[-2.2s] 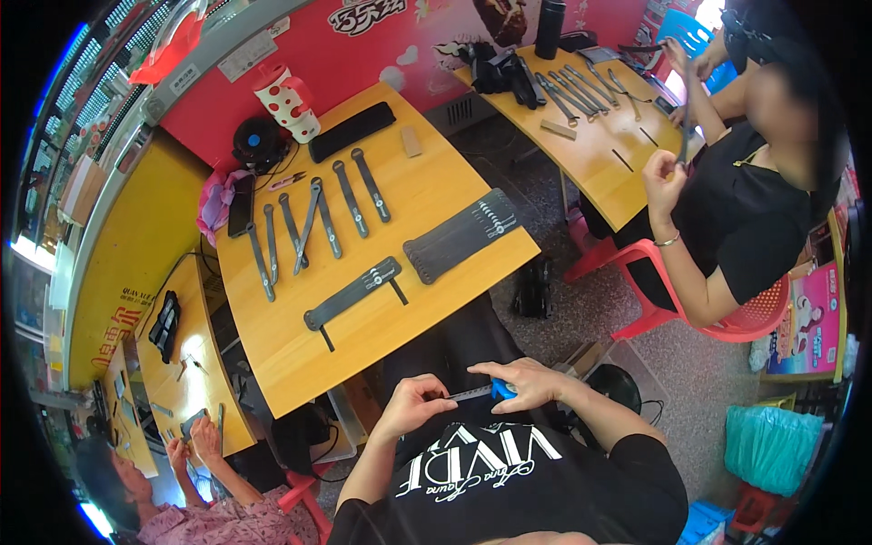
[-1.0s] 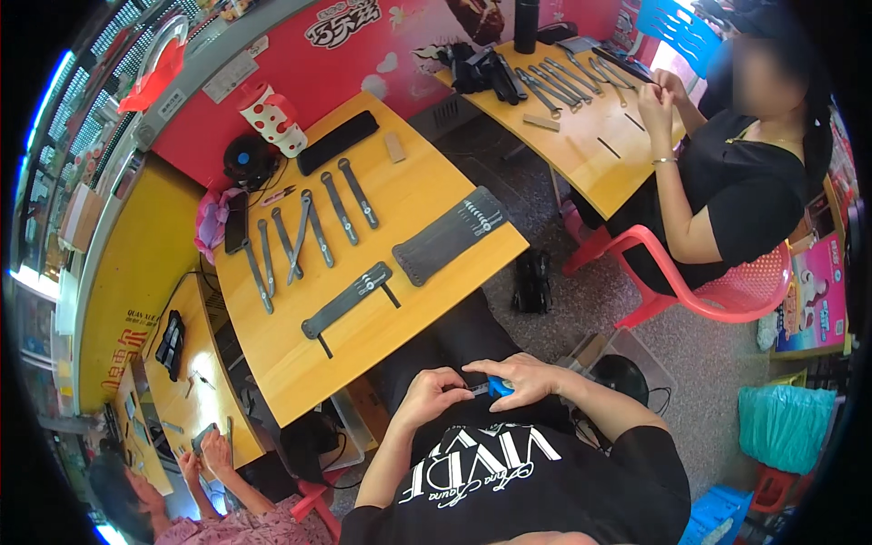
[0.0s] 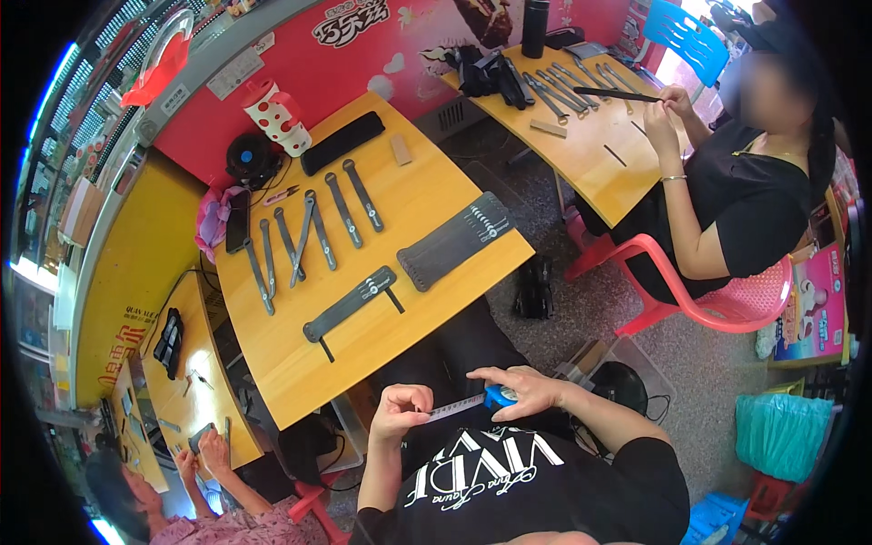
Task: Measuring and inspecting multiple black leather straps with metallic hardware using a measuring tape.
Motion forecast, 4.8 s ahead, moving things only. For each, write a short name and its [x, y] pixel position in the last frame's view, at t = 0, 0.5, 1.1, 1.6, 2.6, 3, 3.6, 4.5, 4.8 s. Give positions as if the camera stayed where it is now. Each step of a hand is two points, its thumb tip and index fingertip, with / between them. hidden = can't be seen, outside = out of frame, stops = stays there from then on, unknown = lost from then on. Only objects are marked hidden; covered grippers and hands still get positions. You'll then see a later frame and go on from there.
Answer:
blue tape measure: [500, 398] [505, 393] [504, 391] [501, 397] [502, 395] [502, 396] [500, 397] [459, 300] [444, 266]
left hand: [458, 399]/[450, 391] [473, 398]/[466, 392] [467, 410]/[457, 409] [409, 420]/[410, 422] [477, 396]/[464, 396] [481, 399]/[477, 391] [481, 399]/[475, 391] [461, 394]/[453, 386] [456, 394]/[448, 386]
right hand: [483, 408]/[450, 366] [494, 414]/[463, 372] [489, 424]/[458, 377] [488, 422]/[461, 376] [490, 417]/[465, 366] [495, 419]/[474, 368] [495, 419]/[473, 369] unknown

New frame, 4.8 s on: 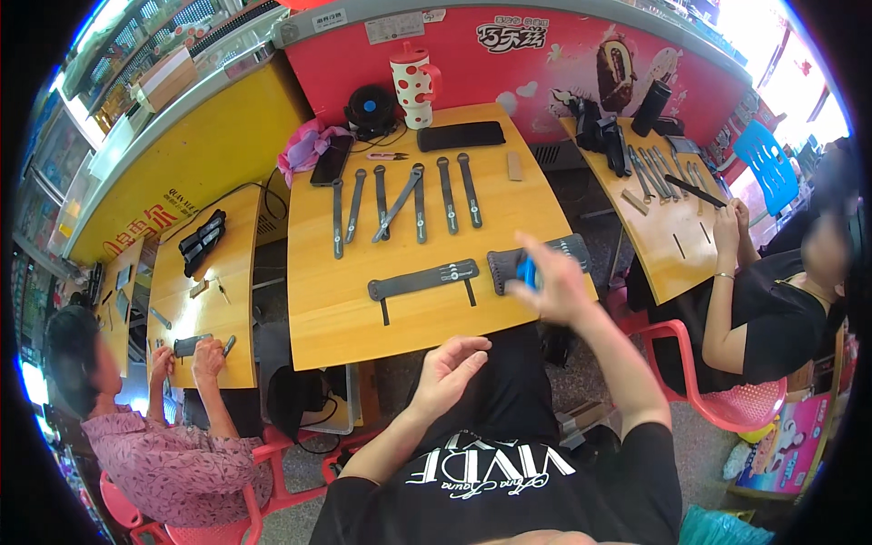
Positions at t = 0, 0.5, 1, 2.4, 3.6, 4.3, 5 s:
blue tape measure: [527, 272] [528, 196] [540, 196] stops
wide stack of grey straps: [538, 264] [538, 264] [551, 260] [503, 174] [519, 239] [485, 269] [549, 298]
left hand: [499, 386]/[493, 377] [517, 360]/[509, 353] [532, 344]/[539, 318] [474, 249]/[463, 222] [471, 167]/[477, 161] [464, 109]/[465, 106] [443, 209]/[444, 175]
right hand: [510, 407]/[495, 353] [525, 382]/[517, 329] [533, 375]/[541, 317] [524, 206]/[523, 193] [534, 143]/[523, 143] [537, 104]/[535, 107] [575, 241]/[560, 232]

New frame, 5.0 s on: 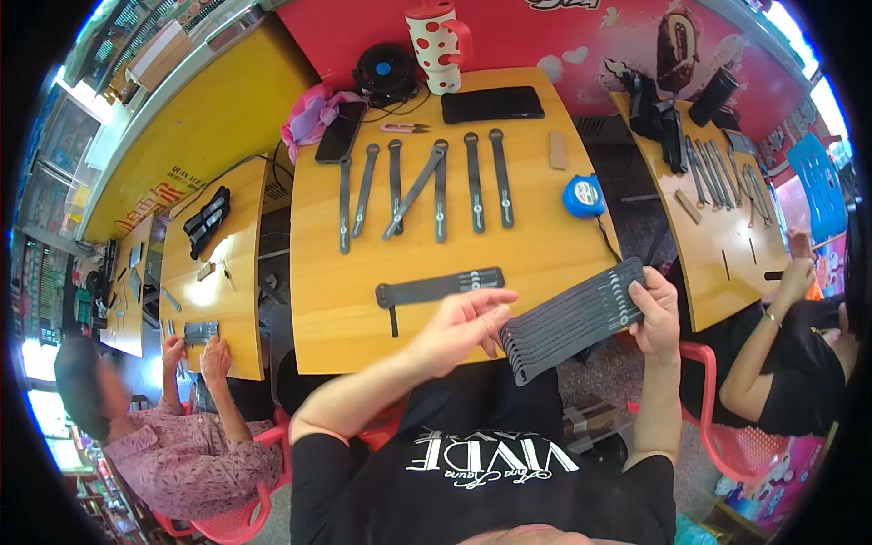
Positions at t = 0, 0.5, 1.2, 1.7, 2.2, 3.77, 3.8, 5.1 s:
wide stack of grey straps: [575, 320] [579, 323] [583, 309] [575, 301] [569, 304] [575, 298] [574, 298] [576, 306]
left hand: [460, 199]/[463, 156] [477, 227]/[473, 176] [524, 219]/[522, 207] [572, 335]/[572, 307] [515, 328]/[522, 307] [540, 321]/[548, 307] [538, 322]/[547, 309] [464, 345]/[476, 330]
right hand: [618, 282]/[601, 264] [610, 368]/[593, 358] [651, 309]/[637, 301] [656, 320]/[652, 317] [584, 317]/[595, 307] [566, 353]/[575, 340] [563, 353]/[573, 341] [484, 353]/[490, 338]

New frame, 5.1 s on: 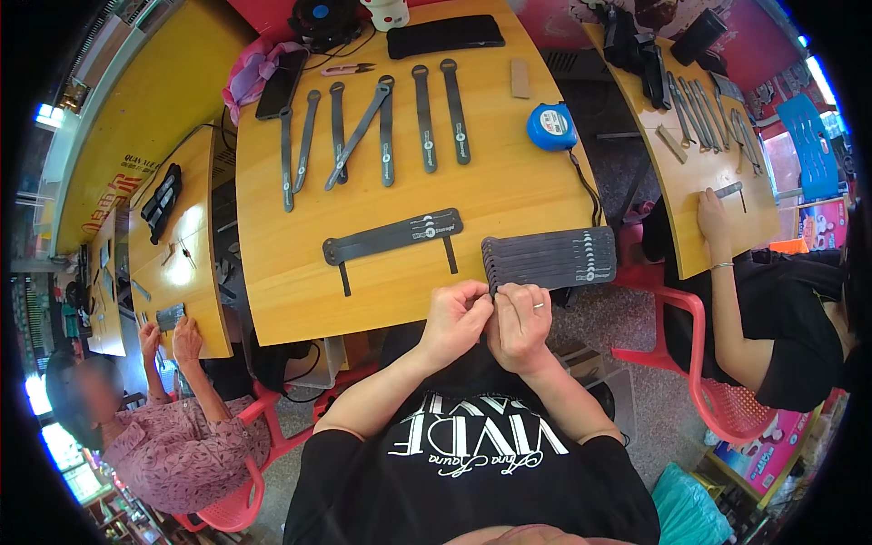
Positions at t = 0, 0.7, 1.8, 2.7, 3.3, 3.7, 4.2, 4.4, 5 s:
wide stack of grey straps: [549, 260] [549, 260] [547, 260] [545, 252] [552, 262] [545, 266] [527, 239] [551, 240] [533, 260]
left hand: [419, 309]/[431, 291] [477, 307]/[473, 298] [493, 293]/[501, 298] [535, 302]/[539, 307] [541, 289]/[541, 300] [510, 283]/[510, 287] [482, 281]/[485, 280] [492, 282]/[495, 289] [507, 292]/[509, 302]
right hand: [443, 317]/[448, 300] [505, 302]/[504, 296] [504, 298]/[506, 290] [549, 307]/[551, 304] [544, 311]/[555, 308] [520, 301]/[531, 300] [496, 305]/[501, 299] [504, 311]/[507, 312] [512, 321]/[519, 314]

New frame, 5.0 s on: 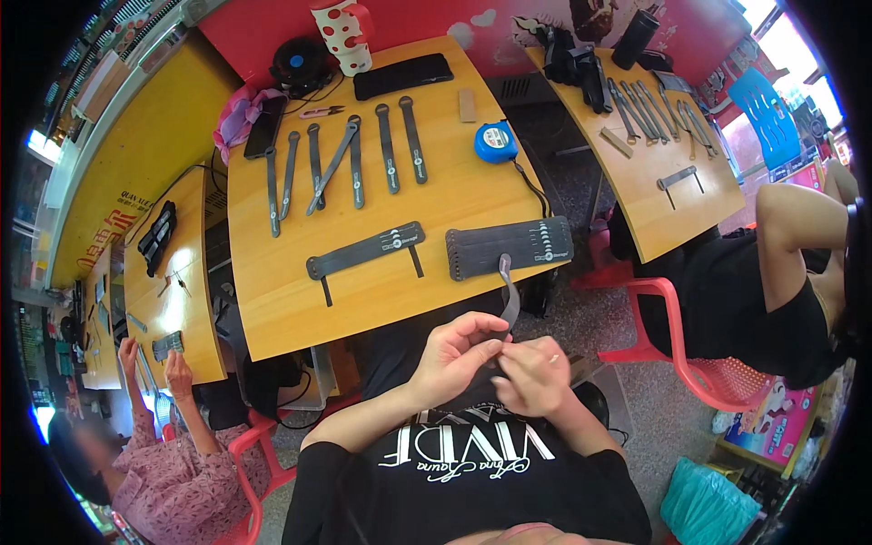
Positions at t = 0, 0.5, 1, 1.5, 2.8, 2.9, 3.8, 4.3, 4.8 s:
single grey strap: [512, 301] [492, 357] [522, 355] [532, 329] [514, 267] stops
left hand: [467, 283]/[471, 292] [429, 278]/[434, 288] [435, 293]/[424, 282] [498, 355]/[510, 336] [492, 320]/[506, 308] [490, 319]/[501, 308] [466, 293]/[466, 293] [452, 285]/[452, 279] [450, 286]/[449, 276]
right hand: [474, 307]/[479, 298] [676, 286]/[674, 286] [609, 332]/[607, 322] [543, 353]/[548, 335] [627, 289]/[594, 289] [603, 287]/[589, 285] [574, 257]/[574, 257] [566, 255]/[567, 254] [565, 255]/[565, 252]

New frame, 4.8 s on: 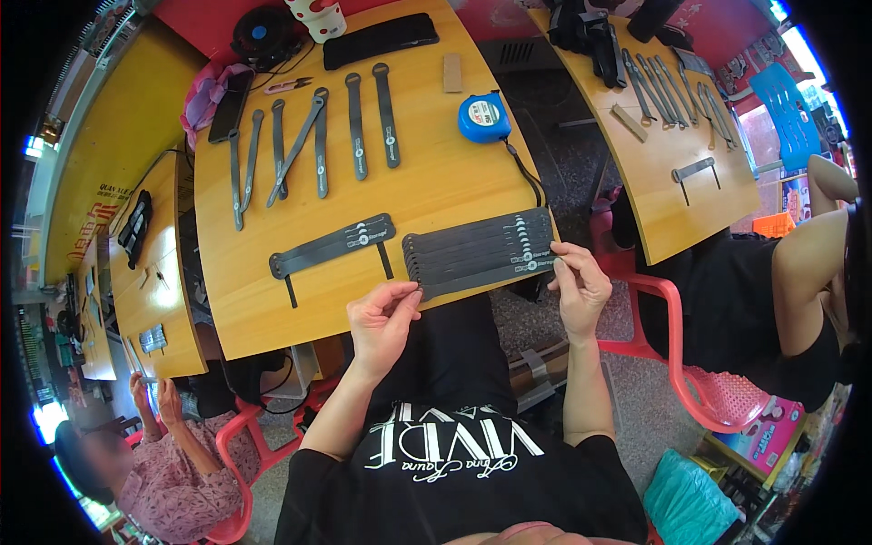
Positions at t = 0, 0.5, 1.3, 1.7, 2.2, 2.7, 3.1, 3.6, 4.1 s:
left hand: [417, 299]/[416, 288] [427, 293]/[426, 283] [426, 289]/[428, 280] [420, 286]/[422, 280] [402, 291]/[404, 283] [347, 310]/[346, 301] [342, 308]/[341, 300] [343, 304]/[342, 298] [399, 288]/[396, 287]
right hand: [556, 266]/[556, 263] [568, 262]/[566, 258] [567, 258]/[565, 256] [562, 257]/[560, 253] [544, 255]/[542, 250] [488, 252]/[486, 247] [482, 249]/[481, 246] [483, 247]/[484, 245] [547, 252]/[548, 252]

